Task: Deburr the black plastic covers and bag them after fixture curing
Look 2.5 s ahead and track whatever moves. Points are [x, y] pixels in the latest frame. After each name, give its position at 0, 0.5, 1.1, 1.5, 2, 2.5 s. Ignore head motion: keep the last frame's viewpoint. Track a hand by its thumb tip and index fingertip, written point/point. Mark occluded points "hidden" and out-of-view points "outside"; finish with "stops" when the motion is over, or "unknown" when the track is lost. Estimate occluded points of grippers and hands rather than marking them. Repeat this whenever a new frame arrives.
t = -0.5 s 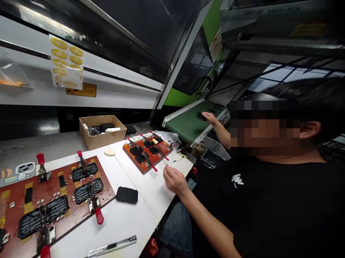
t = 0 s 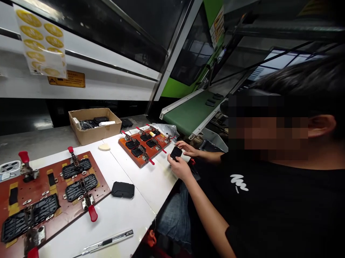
right hand: [176, 158]/[163, 161] outside/[83, 257] outside outside outside outside

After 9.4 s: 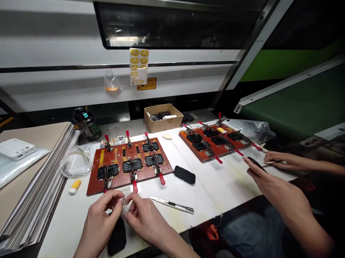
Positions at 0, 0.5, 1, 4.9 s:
black plastic cover: [116, 235] [113, 226] [132, 232] hidden
small clear plastic bag: [125, 208] [116, 214] [108, 220] hidden
right hand: [127, 213]/[124, 205] [112, 238]/[111, 219] [141, 224]/[144, 226] [189, 181]/[189, 169]

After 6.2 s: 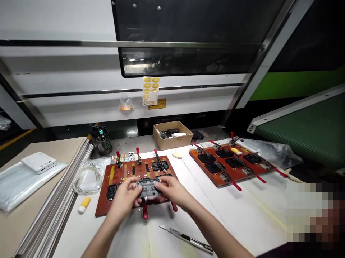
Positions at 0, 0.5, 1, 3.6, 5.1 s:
black plastic cover: [148, 188] [139, 169] [140, 170] [140, 170] [143, 171]
red-handled toggle clamp: [174, 205] [174, 205] [174, 205] hidden [174, 193]
left hand: [144, 185]/[140, 180] [136, 171]/[134, 169] [137, 172]/[134, 167] [136, 172]/[137, 168] [162, 185]/[163, 177]
right hand: [153, 182]/[154, 186] [143, 168]/[146, 169] [145, 165]/[149, 163] [133, 153]/[136, 152] [179, 188]/[180, 208]

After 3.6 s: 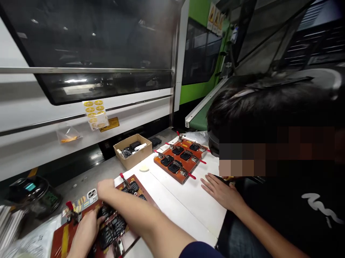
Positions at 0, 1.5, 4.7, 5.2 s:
black plastic cover: hidden [139, 207] hidden outside
slim utility knife: outside outside [160, 257] outside
left hand: [101, 215]/[102, 208] [135, 214]/[134, 203] unknown
right hand: [89, 196]/[94, 190] [147, 214]/[154, 236] [157, 255]/outside unknown

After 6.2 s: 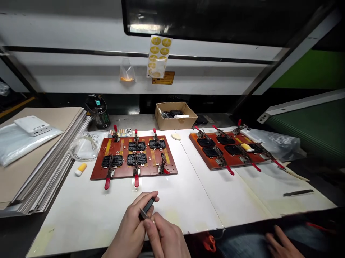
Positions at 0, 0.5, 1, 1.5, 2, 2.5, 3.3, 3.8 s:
black plastic cover: [147, 208] [144, 207] [148, 206] [151, 199] [159, 202] [160, 200] [154, 198] [151, 199]
slim utility knife: [147, 219] [149, 208] [164, 199] [169, 208] [179, 193] [159, 209] [152, 207] [150, 207]
left hand: [152, 206]/[158, 194] [150, 203]/[156, 193] [156, 204]/[159, 192] [149, 190]/[151, 184] [170, 202]/[174, 200] [162, 205]/[172, 192] [158, 201]/[165, 191] [155, 201]/[161, 191]
right hand: [147, 218]/[152, 234] [150, 206]/[154, 223] [157, 196]/[157, 193] [165, 201]/[162, 194] [171, 196]/[168, 188] [161, 209]/[158, 220] [154, 207]/[151, 218] [152, 207]/[150, 219]

